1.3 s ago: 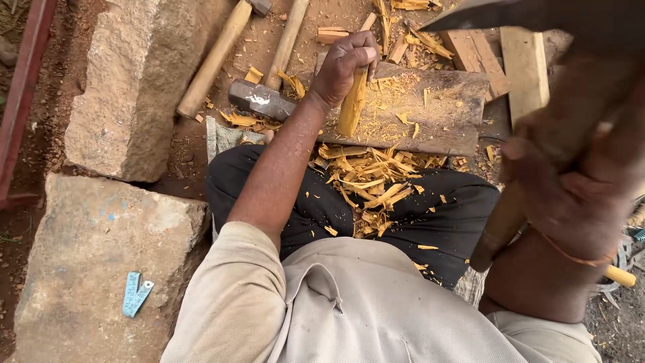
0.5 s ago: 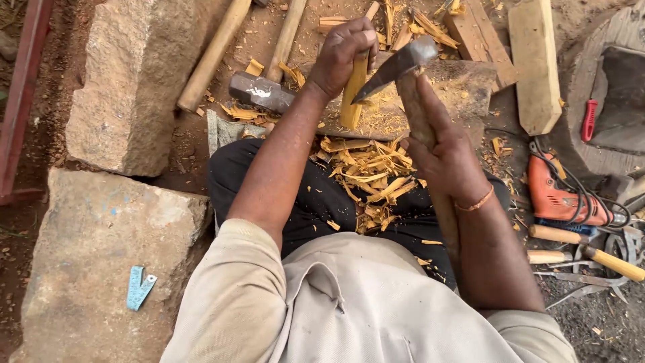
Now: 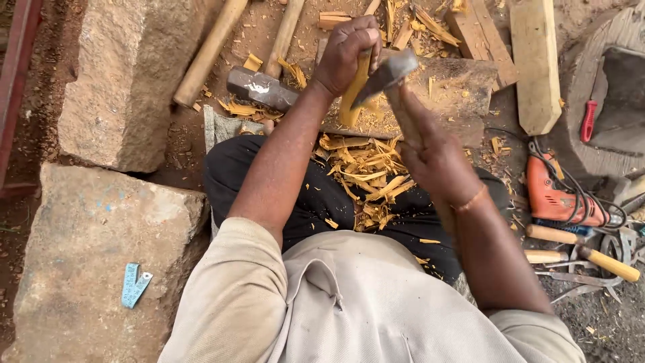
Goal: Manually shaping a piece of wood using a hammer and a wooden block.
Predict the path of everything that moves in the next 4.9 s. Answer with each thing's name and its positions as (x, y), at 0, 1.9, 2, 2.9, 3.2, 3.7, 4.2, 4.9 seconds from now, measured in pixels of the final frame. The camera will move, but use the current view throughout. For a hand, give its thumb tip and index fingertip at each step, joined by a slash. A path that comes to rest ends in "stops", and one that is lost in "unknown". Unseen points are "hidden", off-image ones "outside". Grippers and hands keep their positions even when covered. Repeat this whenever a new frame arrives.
adze hammer with wooden handle: (408, 123) (452, 111) (481, 121) (441, 116) (400, 140) (403, 142) (420, 115) (385, 137)
yellow piece of wood: (354, 89) hidden (355, 80) (354, 72) (354, 78) (339, 82) stops
right hand: (421, 146)/(427, 90) (441, 140)/(460, 79) (449, 139)/(481, 75) (426, 146)/(437, 90) (403, 156)/(392, 107) (400, 172)/(409, 118) (411, 157)/(426, 92) (389, 167)/(386, 115)

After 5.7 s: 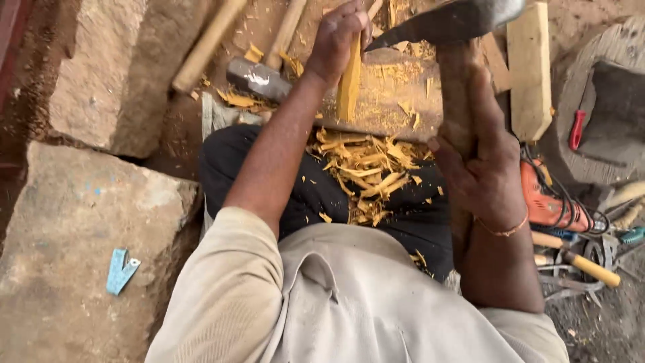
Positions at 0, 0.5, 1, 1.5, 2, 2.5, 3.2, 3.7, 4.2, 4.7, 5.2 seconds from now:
adze hammer with wooden handle: (459, 106) (449, 107) (435, 117) (417, 140) (512, 115) (522, 90) (497, 86) (496, 90) (473, 85) (442, 98) (404, 125)
yellow piece of wood: (350, 79) (349, 73) (348, 71) (341, 67) (347, 71) (349, 70) (355, 76) (349, 58) (349, 61) (349, 59) (350, 65)
left hand: (358, 8)/(370, 10) (366, 15)/(366, 34) outside/(362, 19) outside/(352, 17) (354, 6)/(361, 23) (358, 10)/(362, 28) (373, 23)/(368, 42) (356, 2)/(361, 19) (358, 6)/(364, 21) outside/(358, 12) outside/(359, 11)
right hand: (439, 134)/(480, 73) (428, 138)/(464, 77) (419, 148)/(448, 90) (412, 162)/(421, 109) (446, 145)/(484, 71) (476, 131)/(563, 49) (473, 127)/(522, 55) (453, 140)/(491, 74) (450, 127)/(484, 47) (431, 133)/(440, 70) (401, 164)/(393, 109)

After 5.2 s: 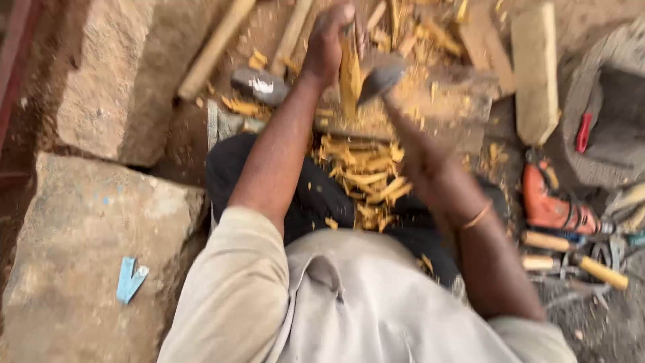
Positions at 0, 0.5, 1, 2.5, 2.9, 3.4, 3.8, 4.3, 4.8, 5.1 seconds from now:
adze hammer with wooden handle: (406, 133) (442, 107) (410, 113) (432, 103) (399, 120) (435, 104) (490, 104) (394, 140) (398, 133) (512, 108)
yellow piece of wood: (350, 75) (353, 77) (353, 75) hidden (350, 70) (350, 70) (340, 68) (326, 65) (337, 73) (340, 76)
left hand: (346, 5)/(358, 22) (358, 17)/(366, 36) (353, 10)/(361, 27) unknown
right hand: (404, 172)/(394, 118) (437, 135)/(450, 79) (408, 143)/(407, 82) (424, 143)/(436, 82) (396, 142)/(391, 93) (435, 129)/(467, 81) (453, 143)/(506, 78) (391, 162)/(398, 110) (398, 154)/(403, 100) (470, 139)/(542, 74)

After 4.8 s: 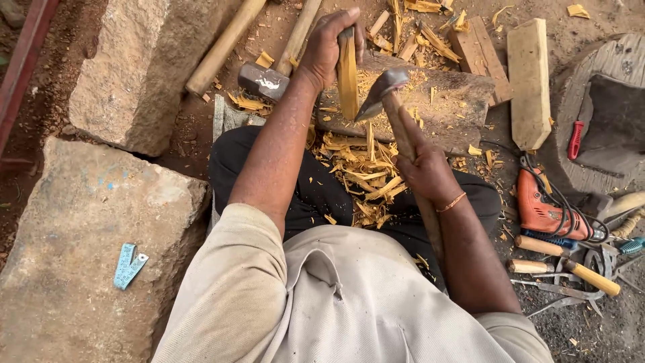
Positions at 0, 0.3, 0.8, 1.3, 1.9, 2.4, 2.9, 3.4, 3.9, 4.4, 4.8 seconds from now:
adze hammer with wooden handle: (403, 136) (514, 109) (423, 116) (419, 138) (424, 141) (427, 131) (421, 134) (434, 118) (432, 103) (451, 94) (428, 106)
yellow piece of wood: (348, 77) (351, 79) (355, 83) (344, 68) (379, 99) (354, 112) (364, 67) (365, 67) (367, 74) (366, 74) (361, 76)
left hand: (353, 13)/(359, 38) (366, 21)/(368, 36) (368, 19)/(372, 34) (318, 28)/(354, 32) (375, 123)/(366, 101) (351, 116)/(346, 77) (357, 14)/(379, 18) (360, 16)/(386, 40) (368, 35)/(384, 48) (368, 31)/(384, 43) (359, 34)/(375, 46)
right hand: (402, 157)/(410, 105) (473, 139)/(541, 77) (417, 150)/(426, 94) (415, 158)/(431, 111) (413, 159)/(434, 108) (420, 158)/(432, 105) (409, 158)/(432, 108) (431, 152)/(437, 100) (429, 136)/(445, 73) (432, 122)/(462, 53) (444, 132)/(479, 73)

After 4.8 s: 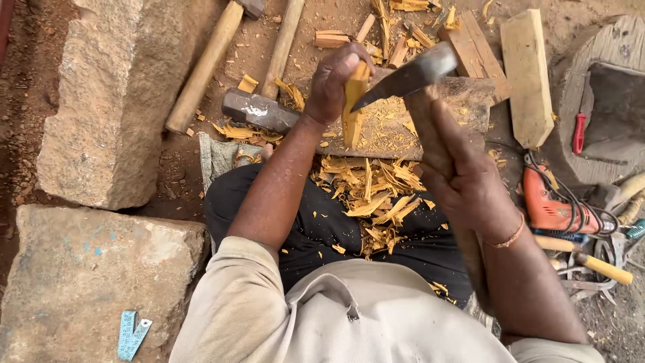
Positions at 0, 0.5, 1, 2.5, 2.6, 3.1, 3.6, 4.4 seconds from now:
adze hammer with wooden handle: (435, 143) (426, 137) (478, 133) (549, 146) (439, 147) (450, 139) (474, 136) (471, 137)
yellow piece of wood: (355, 105) (353, 100) (356, 98) (352, 98) (353, 100) (352, 98) (351, 96) (347, 87)
left hand: (350, 62)/(367, 70) (347, 52)/(367, 59) (356, 54)/(373, 61) (344, 52)/(365, 58) (344, 54)/(364, 59) (343, 56)/(367, 56) (344, 52)/(365, 57) (332, 42)/(355, 46)
right hand: (455, 169)/(492, 109) (446, 168)/(455, 106) (463, 162)/(483, 109) (479, 164)/(529, 93) (455, 168)/(480, 107) (449, 156)/(439, 101) (452, 166)/(457, 148) (457, 166)/(483, 112)

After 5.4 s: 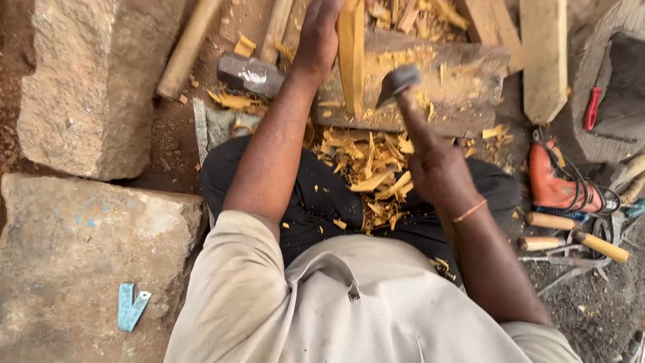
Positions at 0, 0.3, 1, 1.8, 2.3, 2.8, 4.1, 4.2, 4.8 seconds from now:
adze hammer with wooden handle: (420, 131) (465, 130) (402, 146) (488, 101) (442, 106) (436, 109) (406, 129) (434, 115) (427, 101)
left hand: (337, 0)/outside (344, 4)/(363, 13) outside/(359, 11) (353, 9)/(369, 30) outside/(371, 15) outside/(364, 20) outside/(357, 17) outside/(359, 23) outside/(361, 4)
right hand: (419, 156)/(410, 102) (447, 156)/(482, 93) (400, 168)/(403, 116) (468, 137)/(503, 58) (429, 143)/(436, 80) (426, 147)/(434, 78) (403, 160)/(402, 101) (424, 150)/(434, 87) (415, 139)/(436, 67)

